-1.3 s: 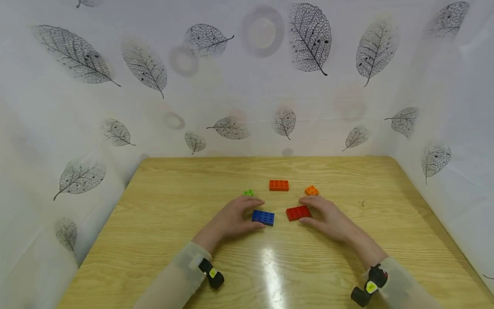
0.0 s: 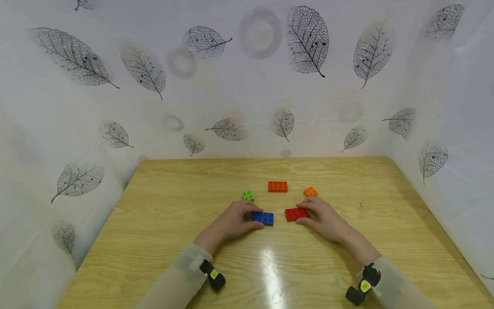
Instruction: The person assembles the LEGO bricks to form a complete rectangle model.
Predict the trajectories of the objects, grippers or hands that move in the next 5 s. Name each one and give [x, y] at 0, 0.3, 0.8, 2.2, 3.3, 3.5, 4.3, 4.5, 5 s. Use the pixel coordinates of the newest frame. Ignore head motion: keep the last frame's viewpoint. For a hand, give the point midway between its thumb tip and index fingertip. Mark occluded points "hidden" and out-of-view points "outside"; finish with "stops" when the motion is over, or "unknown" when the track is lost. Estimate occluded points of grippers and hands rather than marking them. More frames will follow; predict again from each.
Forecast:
right hand: [296, 214] [294, 215] [292, 216] [288, 217] [286, 203] [285, 198] [278, 184] stops

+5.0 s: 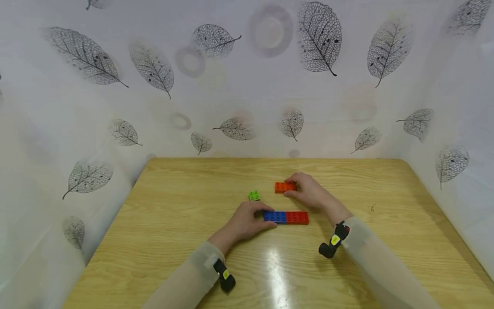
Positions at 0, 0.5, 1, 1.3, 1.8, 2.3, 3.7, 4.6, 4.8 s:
long dark orange LEGO brick: [286, 187] [286, 188] [288, 192] [288, 196] [288, 204] [287, 210] stops
left hand: [276, 218] [276, 218] [276, 218] [276, 219] [276, 218] [276, 218] [276, 218] [284, 213] [284, 213]
right hand: [285, 188] [285, 190] [287, 194] [286, 198] [286, 206] [285, 212] [284, 216] [289, 215] [290, 215]

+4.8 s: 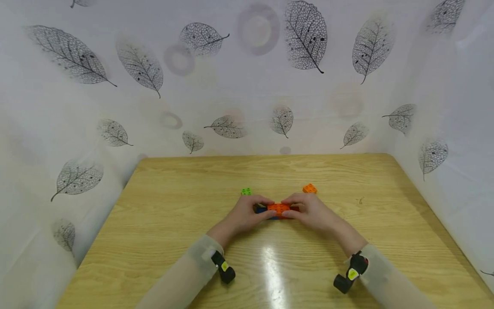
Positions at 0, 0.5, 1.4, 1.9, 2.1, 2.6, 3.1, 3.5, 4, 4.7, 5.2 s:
right hand: [281, 211] [281, 211] [283, 207] [297, 200] [301, 196] [305, 190] [308, 189] [309, 188] [307, 190] stops

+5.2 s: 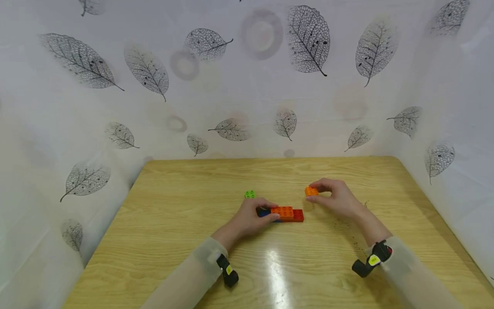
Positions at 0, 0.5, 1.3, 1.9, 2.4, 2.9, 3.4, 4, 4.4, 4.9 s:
small square orange LEGO brick: [312, 191] [306, 198] [300, 210] stops
right hand: [308, 193] [301, 200] [295, 212] stops

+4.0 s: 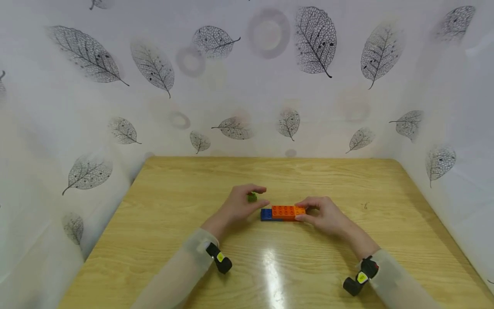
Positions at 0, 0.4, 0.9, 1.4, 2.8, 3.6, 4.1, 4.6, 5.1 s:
small square green LEGO brick: [252, 197] [252, 197] [251, 194] [252, 194] [260, 200] [266, 209] stops
left hand: [267, 197] [259, 192] [253, 192] [254, 195] [263, 202] [269, 210] stops

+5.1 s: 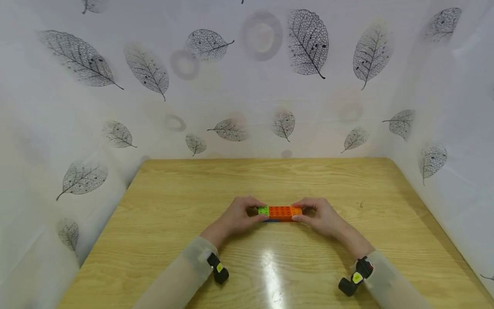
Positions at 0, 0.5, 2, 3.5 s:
blue LEGO brick: [271, 221] [271, 221] [269, 216] [269, 210]
red LEGO brick: [289, 220] [289, 220] [290, 215] [290, 209]
long dark orange LEGO brick: [280, 212] [280, 212] [280, 206] [279, 201]

